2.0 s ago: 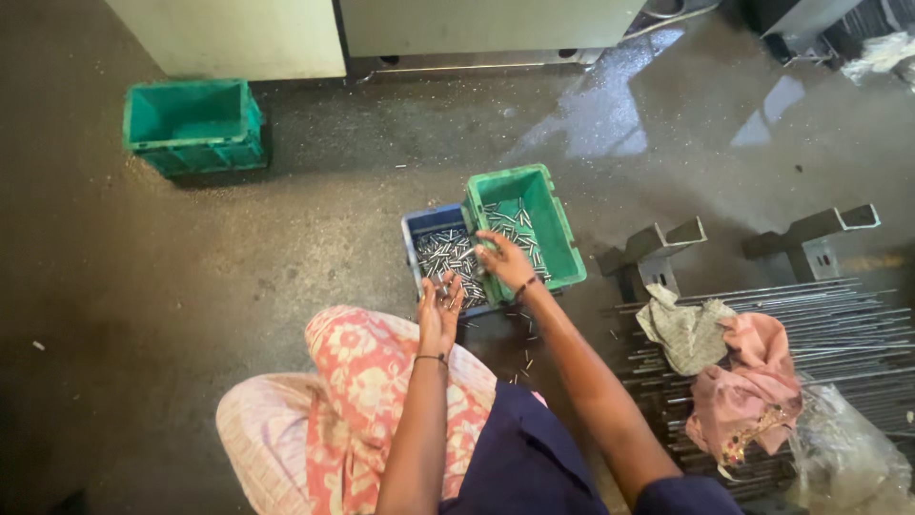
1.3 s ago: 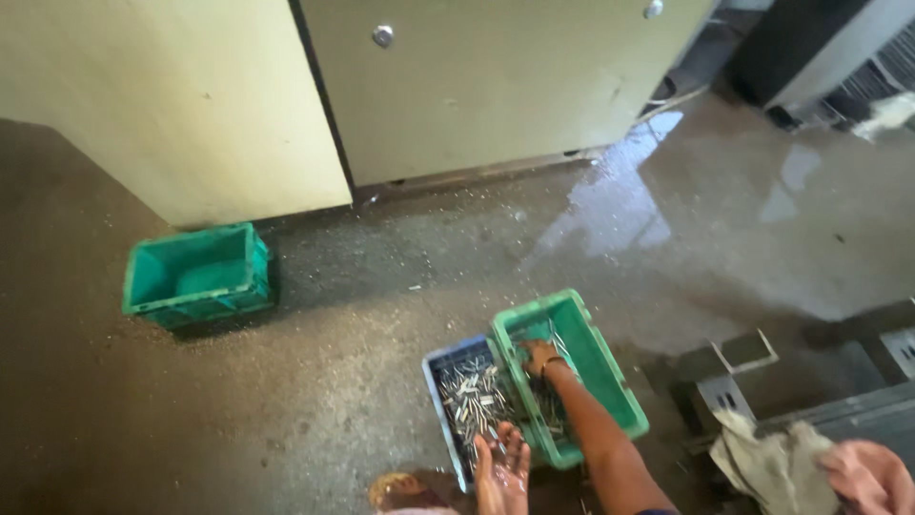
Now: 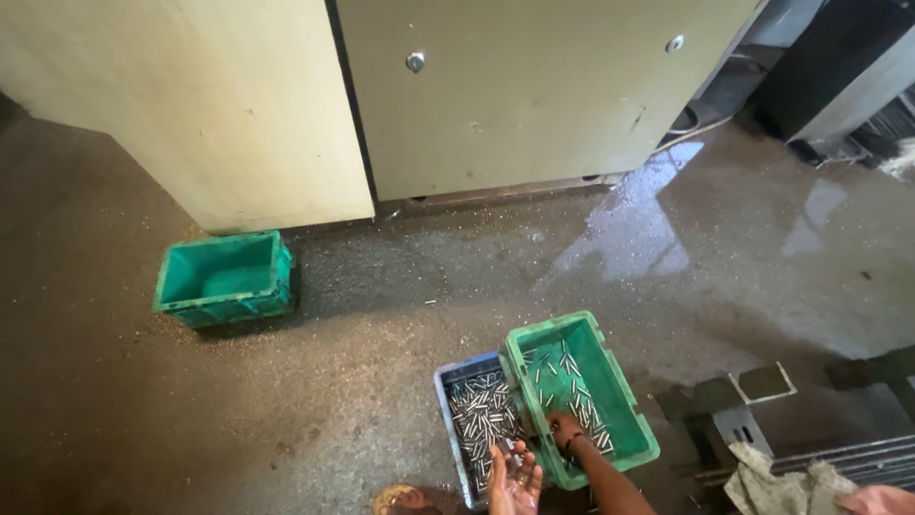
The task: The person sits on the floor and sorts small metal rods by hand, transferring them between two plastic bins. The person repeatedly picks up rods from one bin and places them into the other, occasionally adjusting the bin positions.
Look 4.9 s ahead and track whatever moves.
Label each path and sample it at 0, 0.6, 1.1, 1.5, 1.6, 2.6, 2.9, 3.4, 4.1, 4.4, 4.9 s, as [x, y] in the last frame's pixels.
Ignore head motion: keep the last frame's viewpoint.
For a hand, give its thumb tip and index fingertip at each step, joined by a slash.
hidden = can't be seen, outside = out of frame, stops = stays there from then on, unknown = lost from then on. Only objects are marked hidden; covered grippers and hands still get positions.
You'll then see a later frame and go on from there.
small slotted metal gauge: [510, 452] [507, 455] [497, 445] [499, 452] [499, 454] [503, 471] [503, 467] [504, 469] [495, 470] [498, 468] [502, 472]
handful of small metal rods: hidden [597, 391] [568, 432] [497, 489] [493, 504] [508, 495] [506, 495] [509, 495] [498, 493] [503, 487] [506, 491]
left hand: [491, 450]/[506, 445] [486, 443]/[499, 436] [483, 445]/[495, 433] [473, 455]/[484, 448] [466, 459]/[484, 455] [483, 458]/[508, 465] [482, 460]/[513, 471] [485, 458]/[514, 469] [476, 455]/[498, 463] [480, 454]/[509, 460] [479, 458]/[507, 476]
right hand: [539, 425]/[541, 418] [607, 369]/[598, 370] [595, 405]/[572, 412] [478, 495]/[474, 489] [471, 512]/[466, 506] [519, 480]/[515, 463] [524, 478]/[516, 461] [522, 471]/[513, 462] [514, 501]/[514, 487] [516, 487]/[510, 475] [540, 470]/[528, 473]

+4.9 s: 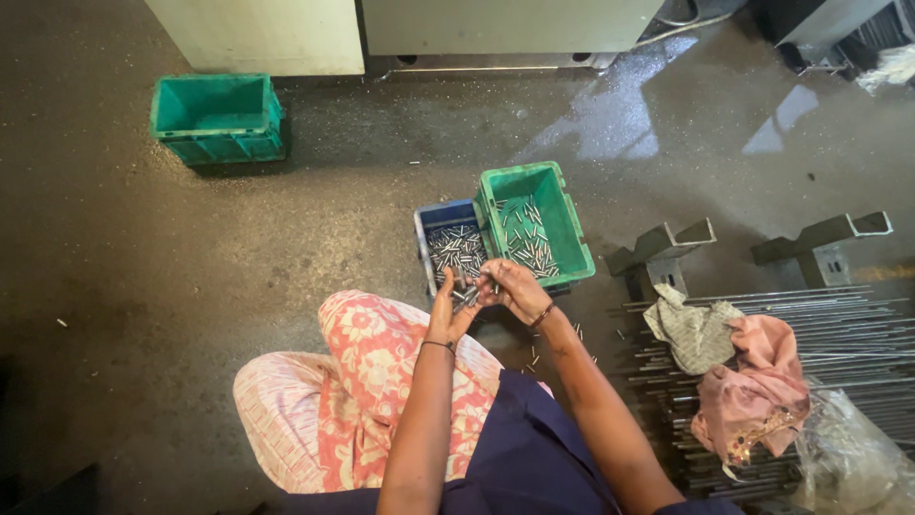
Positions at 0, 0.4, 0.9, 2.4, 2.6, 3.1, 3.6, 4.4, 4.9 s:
left hand: [445, 269]/[467, 283] [438, 269]/[461, 274] [442, 268]/[464, 269] [437, 270]/[466, 269] [439, 266]/[468, 268] [448, 266]/[474, 271] [434, 266]/[458, 266] [450, 267]/[470, 275] [441, 267]/[474, 263]
right hand: [494, 268]/[484, 273] [467, 294]/[473, 281] [480, 270]/[472, 267] [470, 285]/[476, 278] [479, 274]/[475, 274] [481, 268]/[474, 273] [468, 300]/[478, 298] [476, 283]/[472, 275] [481, 282]/[483, 281]

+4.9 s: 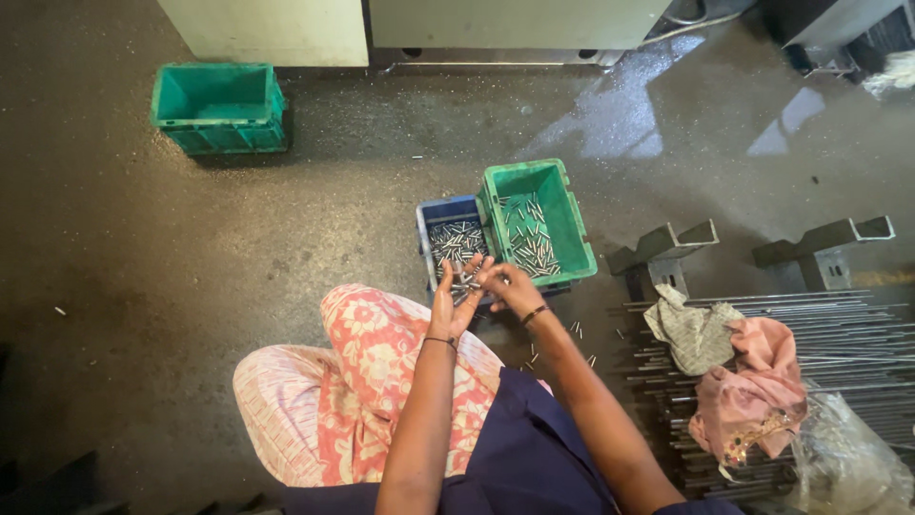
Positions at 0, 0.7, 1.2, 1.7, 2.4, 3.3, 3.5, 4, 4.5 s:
left hand: [444, 261]/[477, 258] [446, 262]/[477, 263] [455, 261]/[479, 263] [430, 261]/[450, 256] [441, 259]/[470, 253] [449, 259]/[482, 252] stops
right hand: [484, 278]/[486, 277] [484, 283]/[481, 278] [479, 276]/[474, 271] [487, 253]/[488, 237] [477, 267]/[471, 262] [477, 295]/[482, 284] [477, 284]/[476, 281] [480, 269]/[474, 270] [492, 259]/[483, 272]

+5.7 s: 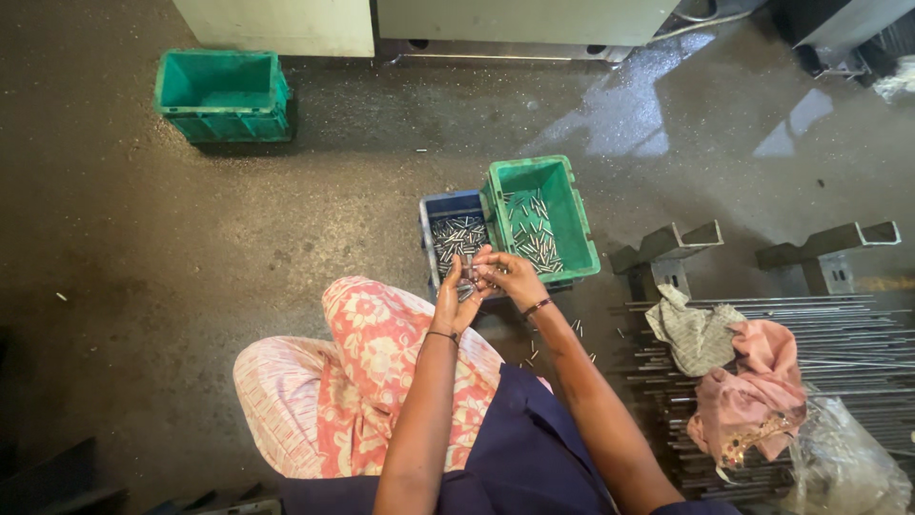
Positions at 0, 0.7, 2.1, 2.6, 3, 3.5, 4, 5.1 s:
left hand: [455, 255]/[486, 251] [459, 258]/[491, 254] [448, 258]/[473, 251] [452, 258]/[481, 256] [458, 261]/[479, 258] [450, 258]/[469, 255] [460, 261]/[485, 258] [474, 258]/[477, 254]
right hand: [484, 270]/[479, 265] [484, 282]/[488, 270] [464, 301]/[463, 287] [489, 262]/[482, 264] [482, 264]/[477, 262] [470, 296]/[475, 287] [487, 275]/[481, 267] [530, 253]/[537, 243]

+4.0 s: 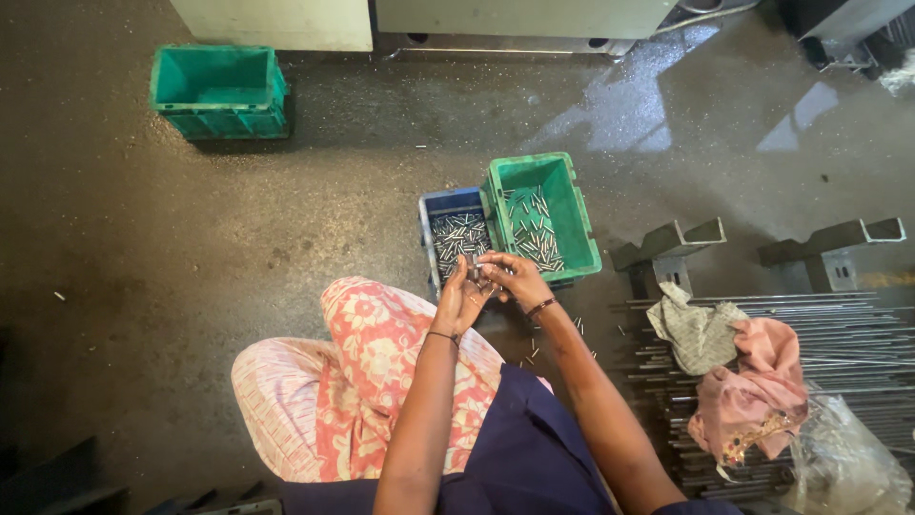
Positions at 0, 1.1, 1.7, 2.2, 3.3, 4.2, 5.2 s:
handful of small metal rods: hidden hidden hidden hidden [546, 232] [476, 293] [467, 294]
left hand: [460, 257]/[486, 254] [474, 253]/[477, 249] [481, 260]/[482, 259] [480, 266]/[484, 263] [471, 271]/[473, 270] [455, 266]/[467, 261] [443, 268]/[469, 260]
right hand: [488, 271]/[482, 262] [532, 248]/[538, 238] [505, 284]/[512, 244] [515, 283]/[510, 254] [561, 208]/[550, 211] [489, 272]/[477, 274] [446, 284]/[448, 276]

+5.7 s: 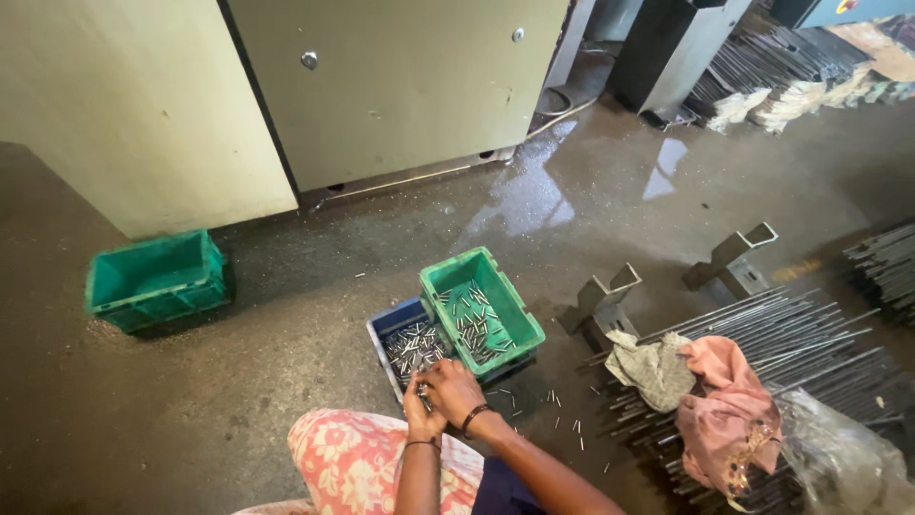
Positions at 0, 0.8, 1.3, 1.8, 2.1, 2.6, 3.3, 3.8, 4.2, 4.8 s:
right hand: [428, 393]/[422, 378] [425, 399]/[421, 388] [438, 370]/[436, 365] [439, 367]/[435, 364] [440, 362]/[435, 364] [424, 391]/[420, 371] [438, 369]/[434, 366] [443, 360]/[437, 363] [441, 383]/[442, 371] [445, 361]/[439, 357]

